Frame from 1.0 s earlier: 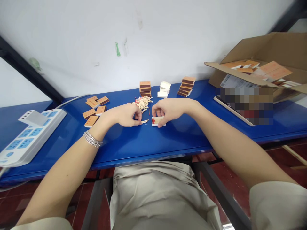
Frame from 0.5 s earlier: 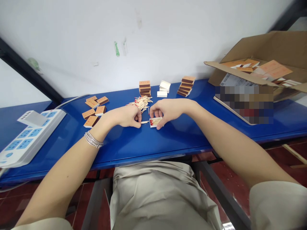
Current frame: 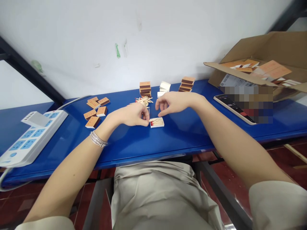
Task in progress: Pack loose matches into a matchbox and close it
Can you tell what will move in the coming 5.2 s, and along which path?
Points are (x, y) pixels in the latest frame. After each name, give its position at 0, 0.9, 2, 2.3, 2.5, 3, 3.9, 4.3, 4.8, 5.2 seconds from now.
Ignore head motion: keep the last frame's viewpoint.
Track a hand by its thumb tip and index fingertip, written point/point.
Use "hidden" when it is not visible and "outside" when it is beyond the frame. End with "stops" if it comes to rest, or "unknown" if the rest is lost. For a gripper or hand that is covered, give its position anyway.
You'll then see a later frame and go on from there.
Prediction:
white matchbox tray with matches: (157, 123) (157, 123) (155, 121) (157, 122) (156, 123) (156, 120) (156, 121) (170, 111) (168, 116) (168, 116)
left hand: (146, 124)/(148, 124) (145, 123)/(145, 123) (145, 123)/(145, 120) (142, 120)/(141, 118) (142, 120)/(141, 119) (142, 119)/(143, 118) (139, 115)/(142, 115) (137, 112)/(138, 112) (137, 110)/(136, 111) (137, 111)/(138, 112)
right hand: (158, 118)/(158, 112) (162, 123)/(161, 122) (160, 129)/(154, 117) (161, 127)/(155, 118) (161, 128)/(155, 119) (160, 127)/(155, 118) (163, 123)/(151, 119) (175, 117)/(169, 111) (167, 89)/(168, 86) (145, 86)/(146, 80)

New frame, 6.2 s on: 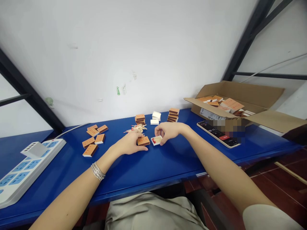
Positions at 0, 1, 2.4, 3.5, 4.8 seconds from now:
white matchbox tray with matches: (157, 140) (151, 131) (149, 131) (147, 139) (141, 128)
orange matchbox sleeve: (143, 141) (140, 133) (140, 133) (142, 138) (143, 126)
left hand: (149, 150)/(143, 143) (145, 141)/(143, 128) (144, 140)/(142, 129) (145, 147)/(149, 135) (145, 131)/(140, 125)
right hand: (162, 147)/(159, 139) (153, 137)/(151, 130) (150, 137)/(148, 130) (147, 145)/(140, 131) (147, 130)/(141, 125)

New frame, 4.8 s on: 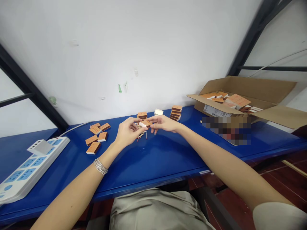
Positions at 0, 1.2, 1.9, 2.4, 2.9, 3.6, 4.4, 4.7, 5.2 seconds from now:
orange matchbox sleeve: (145, 123) (179, 101) (160, 131) stops
orange matchbox sleeve: (177, 108) (177, 108) (177, 108) (177, 106) (158, 114) (149, 125) (150, 129) (148, 130) (141, 124)
white matchbox tray with matches: hidden hidden hidden hidden (158, 115) (150, 127) (150, 134) (153, 124) (149, 124)
left hand: (148, 128)/(142, 122) (144, 130)/(143, 124) (145, 131)/(145, 125) (145, 131)/(145, 125) (148, 126)/(146, 122) (151, 127)/(152, 121) (149, 133)/(151, 127) (146, 132)/(148, 127) (144, 128)/(142, 122)
right hand: (149, 128)/(144, 122) (179, 103)/(183, 103) (166, 133)/(164, 124) (177, 107)/(180, 105) (164, 117)/(157, 113) (156, 124)/(149, 119) (152, 124)/(149, 122) (153, 122)/(150, 120) (149, 130)/(146, 123)

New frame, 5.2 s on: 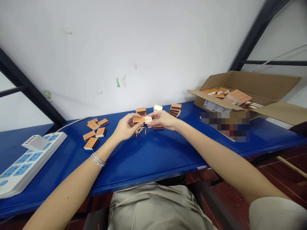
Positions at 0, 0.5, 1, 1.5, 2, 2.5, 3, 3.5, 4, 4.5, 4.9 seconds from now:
orange matchbox sleeve: (139, 119) (133, 118) (136, 118) (130, 115) (133, 115) (135, 117) (135, 118) (134, 117) (138, 121) (140, 124) (145, 119)
white matchbox tray with matches: (148, 119) (149, 117) (147, 117) (148, 116) (149, 113) (147, 115) (147, 116) (146, 117) (145, 121) hidden hidden
left hand: (142, 124)/(141, 118) (136, 116)/(136, 118) (141, 116)/(139, 119) (139, 121)/(132, 115) (133, 111)/(137, 116) (132, 110)/(139, 119) (133, 111)/(140, 119) (126, 106)/(137, 117) (131, 111)/(139, 117) (137, 113)/(143, 120) (137, 113)/(143, 116)
right hand: (148, 126)/(144, 119) (150, 121)/(147, 116) (148, 123)/(145, 116) (149, 122)/(145, 115) (151, 119)/(147, 112) (148, 122)/(144, 113) (147, 123)/(143, 114) (146, 125)/(143, 116) (143, 128)/(138, 118) (145, 133)/(138, 116) (150, 126)/(146, 116)

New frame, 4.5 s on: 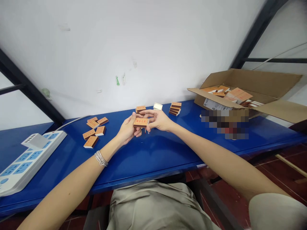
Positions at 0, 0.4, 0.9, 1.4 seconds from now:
orange matchbox sleeve: (159, 125) (159, 125) (159, 125) (170, 119)
orange matchbox sleeve: (141, 122) (145, 117) (158, 121) (170, 115)
left hand: (137, 111)/(143, 119) (137, 112)/(143, 115) (147, 123)/(146, 120) (148, 126)/(147, 121)
right hand: (145, 131)/(138, 114) (150, 124)/(146, 114) (163, 128)/(158, 120) (172, 122)/(169, 116)

